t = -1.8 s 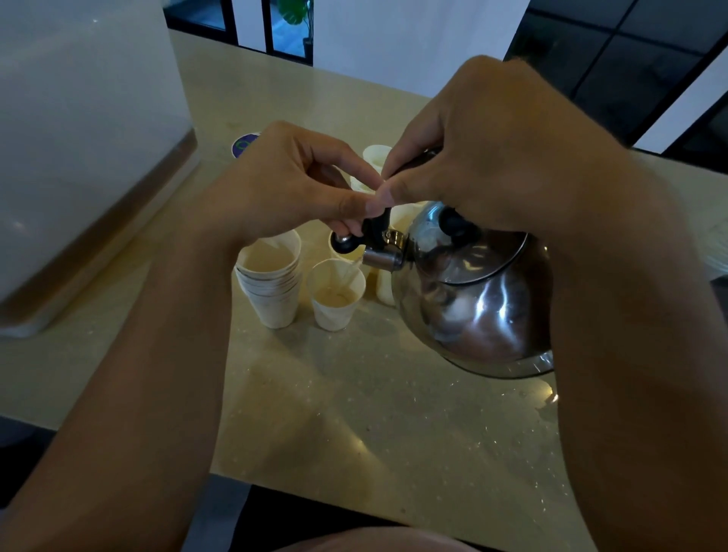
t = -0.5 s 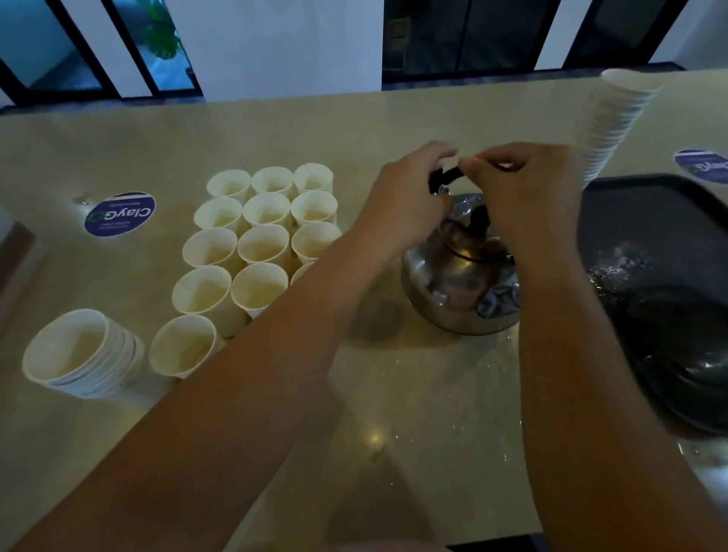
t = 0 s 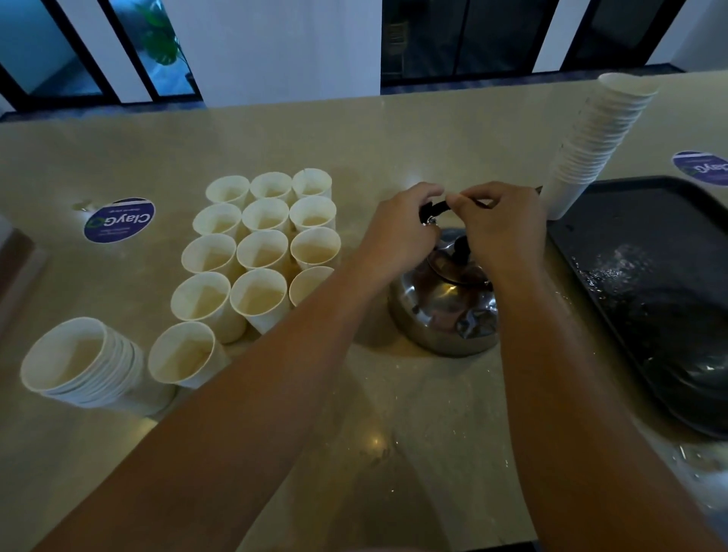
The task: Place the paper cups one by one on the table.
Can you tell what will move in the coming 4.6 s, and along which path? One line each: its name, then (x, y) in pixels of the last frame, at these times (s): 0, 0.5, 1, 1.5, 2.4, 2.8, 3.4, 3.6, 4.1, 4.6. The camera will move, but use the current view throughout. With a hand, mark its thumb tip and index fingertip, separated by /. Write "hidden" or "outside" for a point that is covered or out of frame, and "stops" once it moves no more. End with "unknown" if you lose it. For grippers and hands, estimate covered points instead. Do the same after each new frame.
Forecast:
steel kettle lid with black knob: (460, 257) (447, 260) (433, 263) stops
short stack of paper cups: (97, 370) (97, 370) (97, 370) (99, 368) (97, 358) (76, 365) (92, 356) stops
white paper cup: (68, 357) (68, 357) (68, 357) (81, 347) (106, 328) (98, 288) (277, 355) (276, 357) (263, 348) (267, 349)
white paper cup: hidden hidden hidden hidden hidden (59, 344) (75, 345) (65, 347) stops
left hand: (430, 228)/(439, 187) (351, 259)/(351, 201) (140, 397)/(33, 411) (147, 365)/(39, 349) (131, 367)/(39, 328) (122, 368)/(26, 329) (141, 360)/(20, 334) (117, 357)/outside (133, 380)/(91, 357) (329, 267)/(338, 246)
right hand: (453, 185)/(456, 189) (372, 183)/(367, 167) (133, 307)/(134, 310) (83, 338)/(108, 326) (134, 319)/(162, 336) (140, 263)/(173, 287) (270, 328)/(298, 339) (270, 332)/(295, 341) (251, 324)/(277, 334) (395, 177)/(395, 192)

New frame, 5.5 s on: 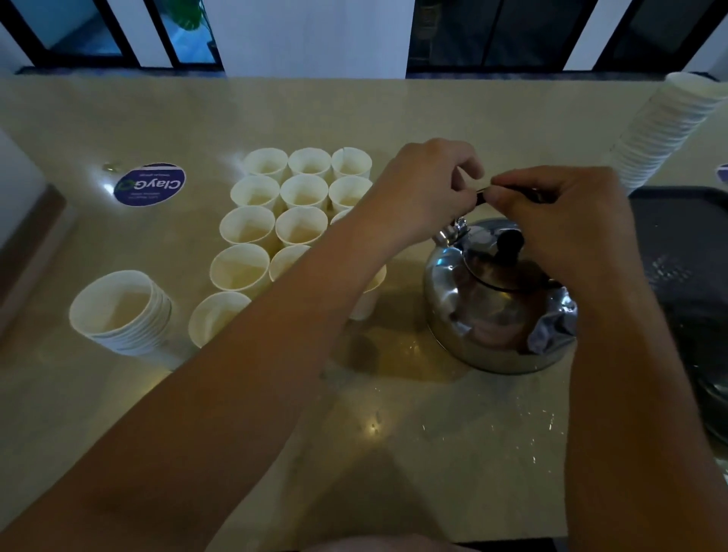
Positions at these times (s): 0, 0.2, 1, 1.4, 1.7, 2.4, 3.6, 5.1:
steel kettle with black handle: (503, 290) (505, 305) (405, 340) (377, 339) (372, 338) (375, 335) (376, 322) (526, 300)
steel kettle lid with black knob: (506, 256) (505, 263) (393, 281) (369, 279) (365, 278) (369, 284) (371, 268) (528, 263)
left hand: (470, 188)/(479, 172) (458, 190)/(462, 182) (296, 257)/(315, 233) (273, 264)/(291, 241) (271, 266)/(292, 241) (268, 279)/(293, 246) (272, 275)/(288, 241) (497, 228)/(500, 208)
right hand: (491, 184)/(492, 174) (477, 185)/(478, 174) (293, 223)/(291, 216) (251, 232)/(246, 224) (239, 235)/(235, 234) (232, 251)/(232, 242) (234, 241)/(237, 233) (529, 159)/(525, 200)

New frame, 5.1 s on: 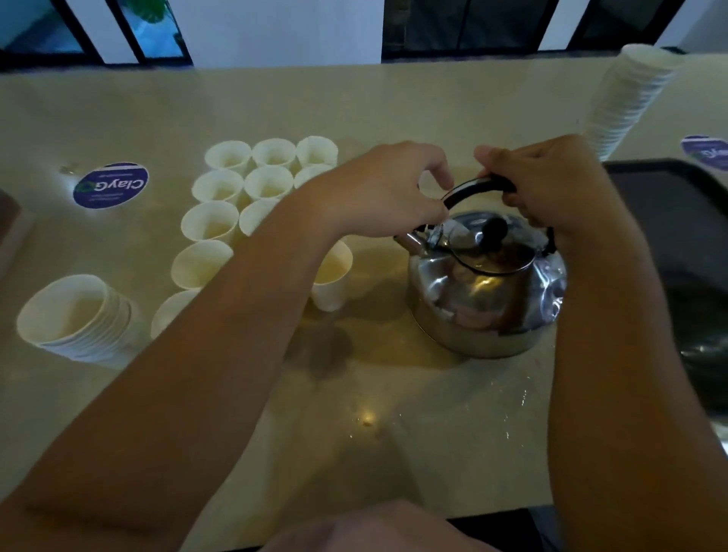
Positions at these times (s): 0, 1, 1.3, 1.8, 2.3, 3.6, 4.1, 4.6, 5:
steel kettle with black handle: (487, 279) (448, 282) stops
white paper cup: (65, 311) (65, 311) (65, 311) (82, 302) (86, 304) (162, 178) (345, 315) (338, 320) (320, 321)
left hand: (453, 209)/(457, 188) (218, 292)/(224, 271) (104, 356)/outside (133, 316)/(46, 292) (139, 321)/(52, 295) (81, 314)/outside (301, 348)/(309, 327) (320, 363)/(315, 325) (308, 370)/(299, 326)
right hand: (482, 137)/(483, 179) (218, 231)/(216, 227) (77, 279)/(108, 282) (104, 291)/(126, 297) (109, 289)/(129, 296) (208, 143)/(224, 182) (358, 283)/(380, 299) (355, 297)/(372, 312) (334, 295)/(350, 312)

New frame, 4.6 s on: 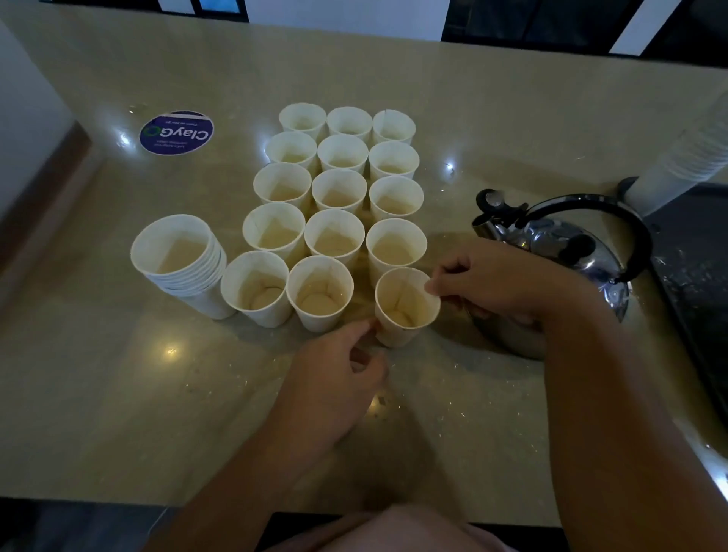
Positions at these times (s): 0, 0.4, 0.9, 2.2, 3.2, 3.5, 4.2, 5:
steel kettle with black handle: (557, 273) (557, 273) (557, 273) (626, 289) (530, 321) (528, 320) (532, 318) (531, 304)
steel kettle lid with black knob: (572, 253) (572, 253) hidden (580, 229) (514, 250) (513, 248) (517, 247) (517, 240)
white paper cup: (405, 305) (387, 304) (383, 309) stops
left hand: (384, 345)/(381, 306) (372, 350)/(365, 304) (406, 373)/(408, 350) (473, 185)/(494, 172) (395, 244)/(404, 233) (392, 246)/(401, 234) stops
right hand: (426, 284)/(443, 302) (406, 278)/(420, 298) (449, 210)/(465, 235) (542, 136)/(542, 124) (403, 201)/(410, 199) (391, 206)/(406, 204) (392, 209)/(403, 208) (390, 212)/(396, 205)

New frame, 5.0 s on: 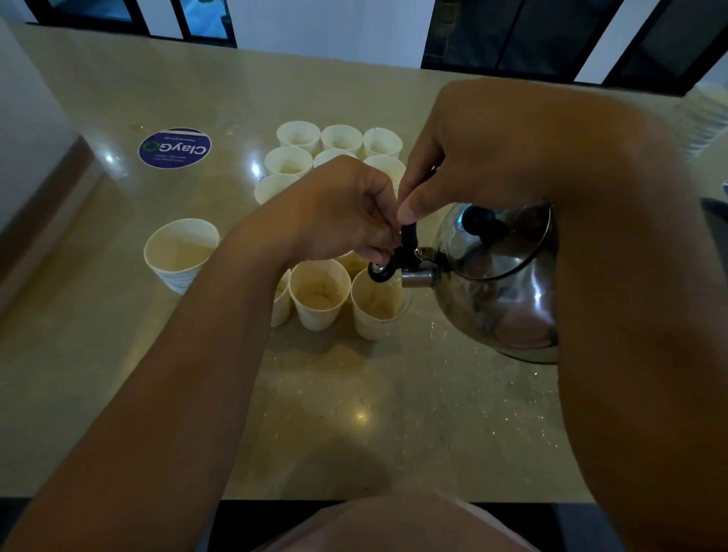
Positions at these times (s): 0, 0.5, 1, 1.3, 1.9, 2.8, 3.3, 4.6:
steel kettle with black handle: (506, 277) (505, 272) (488, 276) (483, 275) (516, 293) (535, 317) (500, 306) (525, 307)
steel kettle lid with black knob: (495, 236) (493, 234) (481, 237) (477, 235) (522, 249) (545, 292) hidden (542, 288)
short stack of paper cups: (181, 255) (181, 255) (181, 255) (181, 255) (181, 255) (181, 255) (181, 255) (301, 129)
left hand: (390, 245)/(398, 231) (386, 249)/(396, 234) (379, 255)/(389, 244) (376, 258)/(386, 244) (433, 218)/(441, 208) (496, 267)/(507, 258) (212, 289)/(178, 253) (341, 149)/(264, 109)

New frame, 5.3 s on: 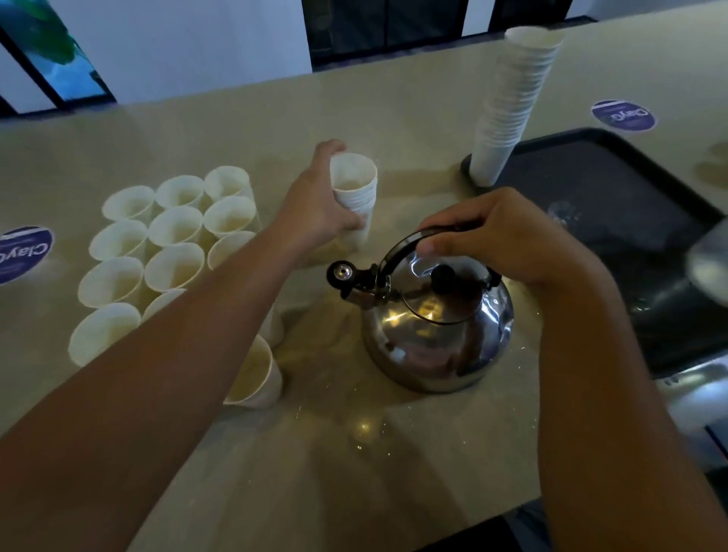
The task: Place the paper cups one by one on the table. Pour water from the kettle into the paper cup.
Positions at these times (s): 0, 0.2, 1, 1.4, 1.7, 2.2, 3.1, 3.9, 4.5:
steel kettle with black handle: (438, 316) (453, 306) stops
steel kettle lid with black knob: (440, 289) (461, 279) (452, 282) (464, 294) (463, 290) (457, 291) (457, 280) (482, 456) (549, 443)
short stack of paper cups: (354, 199) (362, 186) (353, 189) stops
translucent plastic pitcher: (711, 262) (711, 262) (711, 262) (711, 262) (711, 262) (711, 262) (711, 262) (711, 262) outside
left hand: (366, 222)/(348, 149) (374, 210)/(355, 135) (415, 210)/(428, 183) (477, 288)/(460, 251) (465, 269)/(436, 263) (462, 264)/(433, 261) (461, 246)/(434, 245) (493, 440)/(491, 395) (553, 405)/(547, 386)
right hand: (420, 248)/(414, 230) (432, 244)/(425, 226) (436, 220)/(425, 225) (446, 227)/(441, 234) (439, 224)/(439, 234) (439, 223)/(438, 235) (436, 218)/(440, 232) (504, 205)/(500, 191) outside

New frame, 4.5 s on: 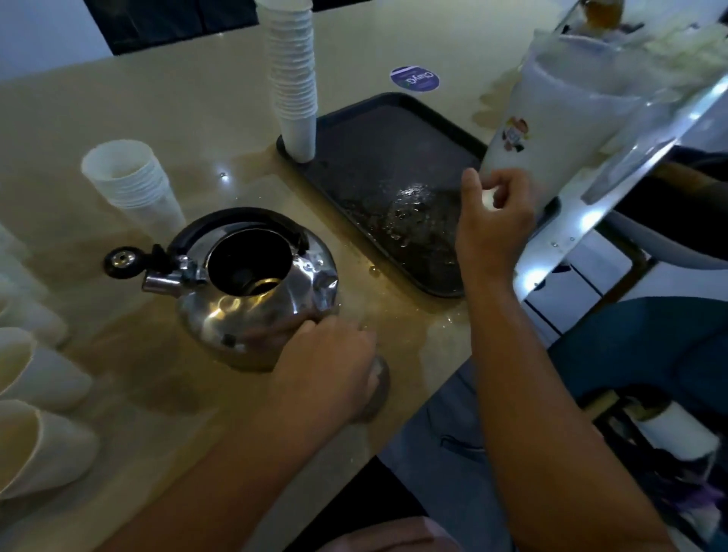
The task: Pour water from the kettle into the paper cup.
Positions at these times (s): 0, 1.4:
steel kettle lid with black knob: (362, 387) (371, 375)
translucent plastic pitcher: (557, 125) (579, 116)
left hand: (381, 349)/(379, 333) (421, 279)/(416, 272)
right hand: (471, 174)/(483, 188) (599, 108)/(567, 141)

